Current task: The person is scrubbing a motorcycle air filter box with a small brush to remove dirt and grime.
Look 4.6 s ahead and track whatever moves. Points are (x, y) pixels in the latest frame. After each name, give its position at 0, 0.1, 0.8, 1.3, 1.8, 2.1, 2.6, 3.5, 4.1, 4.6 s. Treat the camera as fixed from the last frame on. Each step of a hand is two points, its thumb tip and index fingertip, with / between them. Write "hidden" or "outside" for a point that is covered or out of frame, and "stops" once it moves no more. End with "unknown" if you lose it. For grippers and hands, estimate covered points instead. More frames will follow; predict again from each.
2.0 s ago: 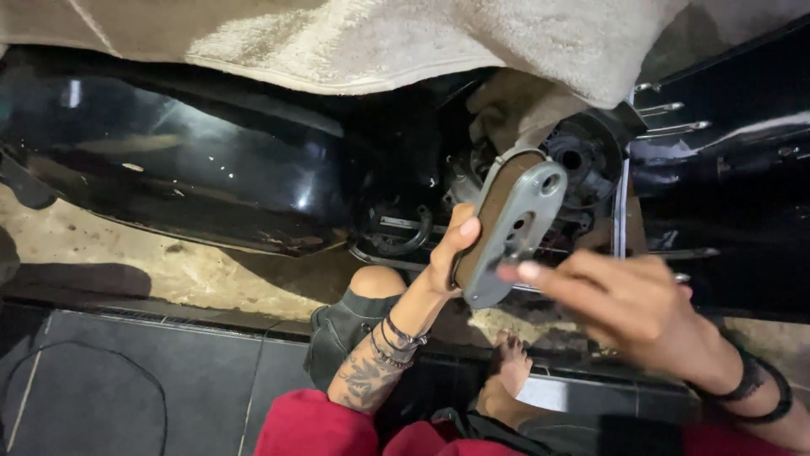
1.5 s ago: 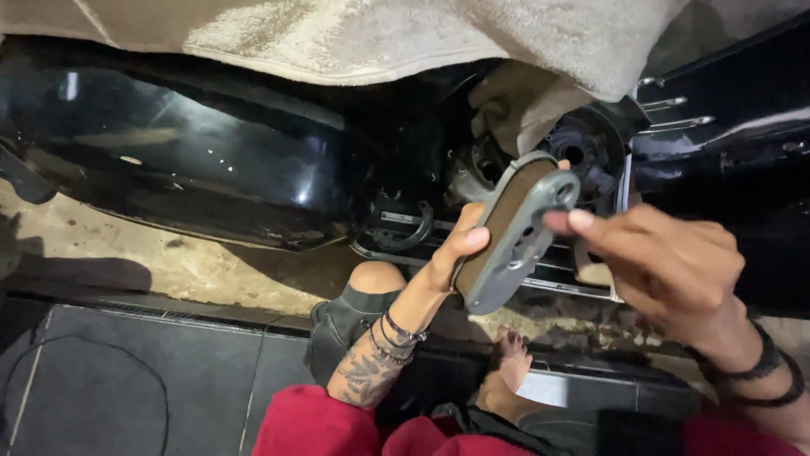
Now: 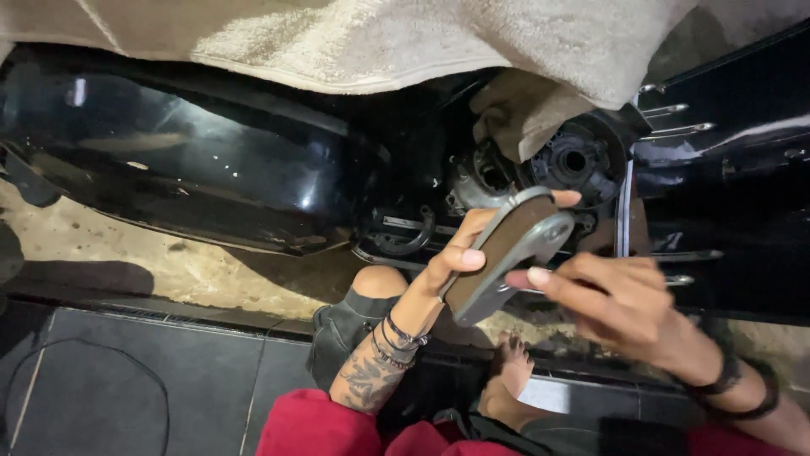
oval metal air filter: (508, 255) (512, 252) (504, 256) (510, 255) (515, 259) (527, 267) (512, 235) (489, 222) (512, 239) (518, 245)
small red brush: (526, 279) (566, 248) (572, 239) (577, 254) (577, 273) (587, 274) (540, 238) (522, 258) (564, 227) (572, 230)
left hand: (474, 262)/(557, 197) (479, 263)/(561, 201) (468, 261)/(554, 197) (480, 266)/(551, 209) (484, 274)/(543, 229) (492, 282)/(565, 237) (489, 254)/(520, 206) (502, 263)/(512, 190) (524, 277)/(530, 219) (528, 287)/(538, 222)
right hand: (561, 278)/(542, 266) (599, 256)/(578, 237) (584, 258)/(570, 241) (574, 269)/(594, 253) (581, 264)/(592, 266) (600, 264)/(605, 256) (559, 261)/(560, 234) (533, 279)/(533, 256) (561, 253)/(580, 230) (569, 263)/(590, 256)

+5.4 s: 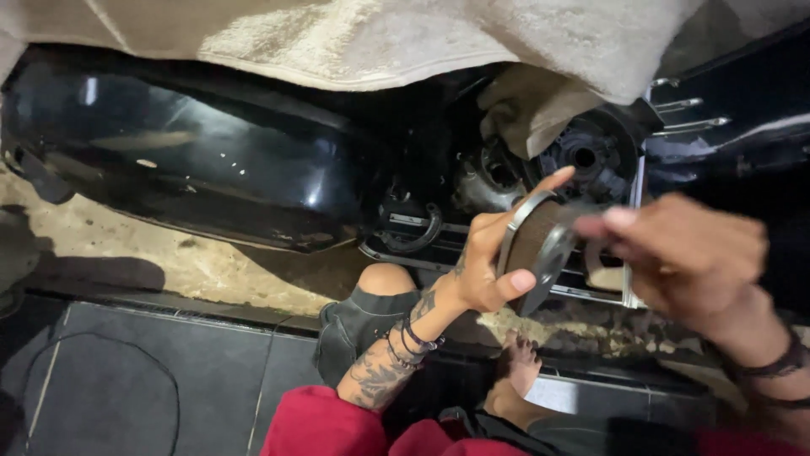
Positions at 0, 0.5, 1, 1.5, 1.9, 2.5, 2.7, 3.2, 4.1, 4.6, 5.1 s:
oval metal air filter: (537, 248) (537, 241) (532, 244) (526, 251) (536, 249) (538, 251) (536, 252) (525, 250) (522, 250) (513, 247) (522, 256)
small red brush: (597, 227) (588, 199) (575, 164) (599, 249) (594, 257) (560, 290) (607, 256) (558, 293) (557, 297) (540, 307) (581, 259)
left hand: (529, 281)/(564, 211) (529, 274)/(561, 183) (521, 268)/(550, 183) (500, 261)/(553, 206) (517, 271)/(542, 242) (515, 275)/(568, 226) (510, 272)/(568, 229) (495, 256)/(552, 231) (493, 256)/(549, 230) (485, 248)/(541, 215) (495, 261)/(554, 225)

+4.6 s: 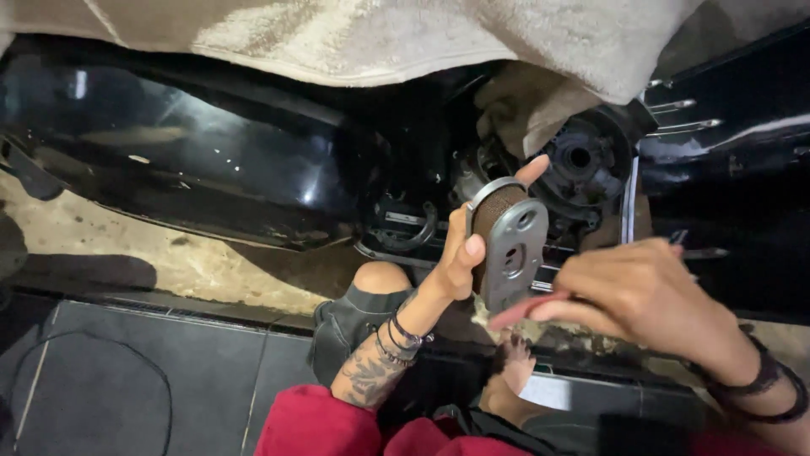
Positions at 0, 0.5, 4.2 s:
oval metal air filter: (509, 246) (518, 254) (462, 319)
small red brush: (535, 305) (577, 257) hidden
left hand: (480, 247)/(536, 213) (491, 259)/(549, 223) (447, 319)/(468, 252)
right hand: (551, 303)/(571, 297) (568, 275)/(598, 266) (744, 420)/(715, 370)

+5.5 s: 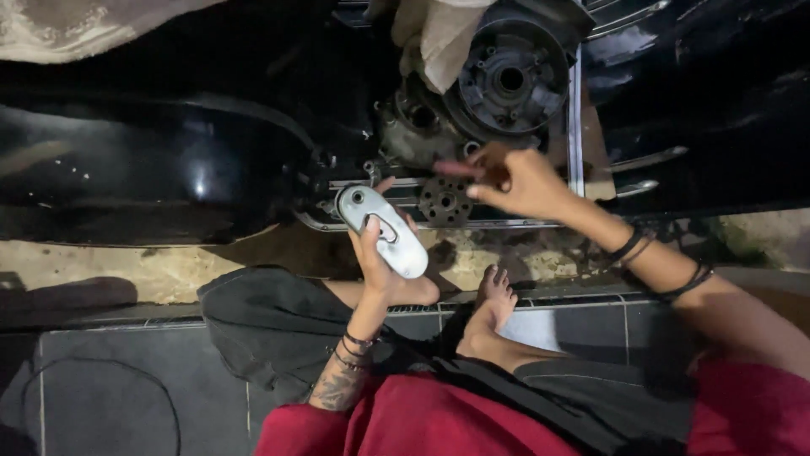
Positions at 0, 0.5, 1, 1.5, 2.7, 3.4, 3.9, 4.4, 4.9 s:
oval metal air filter: (382, 231) (435, 233) (441, 261) (410, 237) (446, 242) (443, 234) (369, 239) (396, 256) (380, 261)
small red brush: (466, 171) (475, 183) (526, 153) (423, 228) (575, 201) (532, 165) (447, 200) (422, 195) (418, 188)
left hand: (372, 209)/(371, 191) (403, 207)/(446, 197) (410, 233)/(469, 212) (372, 200)/(442, 178) (414, 231)/(477, 182) (428, 198)/(455, 187) (403, 228)/(368, 207) (426, 239)/(391, 220) (387, 236)/(367, 231)
right hand: (471, 190)/(483, 177) (466, 195)/(489, 178) (496, 177)/(523, 158) (476, 238)/(431, 221) (592, 217)/(594, 216) (527, 182)/(533, 167) (454, 218)/(461, 191) (439, 212)/(434, 185) (429, 198)/(430, 181)

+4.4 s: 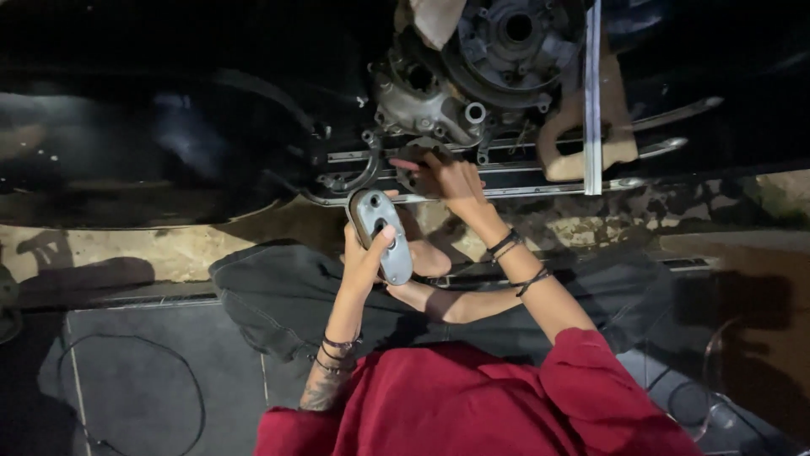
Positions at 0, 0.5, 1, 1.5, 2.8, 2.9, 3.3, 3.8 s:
oval metal air filter: (380, 236) (362, 241) (373, 246) (383, 267) (337, 243) (308, 236) (328, 238) (343, 248)
small red brush: (411, 166) (407, 159) (450, 214) (428, 261) (436, 258) (407, 284) (406, 285) (424, 284)
left hand: (410, 217)/(374, 196) (367, 215)/(349, 208) (355, 211)/(365, 195) (369, 267)/(391, 195) (302, 258)/(366, 203) (275, 248)/(328, 196) (294, 251)/(353, 201) (319, 262)/(374, 201)
right hand: (430, 184)/(424, 155) (418, 169)/(420, 151) (455, 235)/(453, 219) (445, 292)/(438, 268) (436, 271)/(430, 306) (418, 290)/(422, 322) (415, 292)/(420, 326) (436, 286)/(433, 319)

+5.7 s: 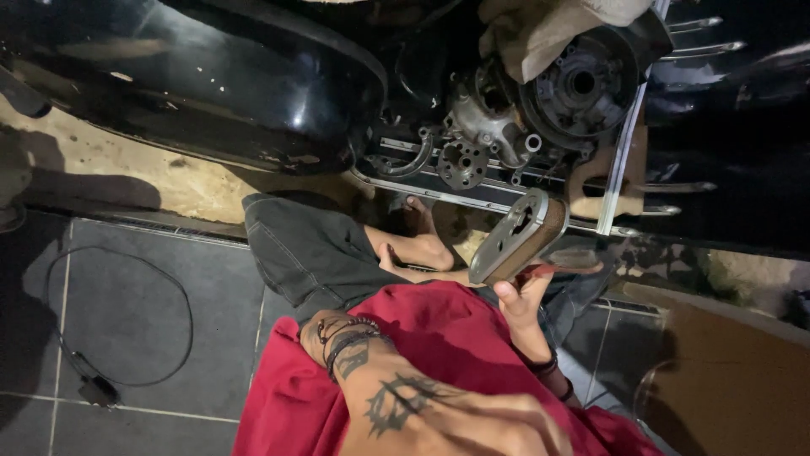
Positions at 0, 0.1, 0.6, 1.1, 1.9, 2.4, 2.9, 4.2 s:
oval metal air filter: (519, 237) (519, 236) (516, 236) (512, 236) (470, 217) (465, 214) (442, 215) (469, 230)
small red brush: (547, 269) (547, 268) (547, 269) (541, 270) (493, 251) (479, 274) (470, 276) (481, 291)
left hand: (310, 325)/(336, 336) (306, 322)/(331, 333) (287, 325)/(309, 331) outside (467, 226)/(470, 156) (482, 240)/(469, 160) (457, 252)/(445, 162) (484, 266)/(482, 175)
right hand: (498, 287)/(529, 241) (499, 286)/(529, 240) (494, 285)/(511, 249) (495, 287)/(513, 255) (498, 276)/(493, 252) (481, 285)/(476, 294) (469, 298)/(467, 283) (483, 297)/(473, 331)

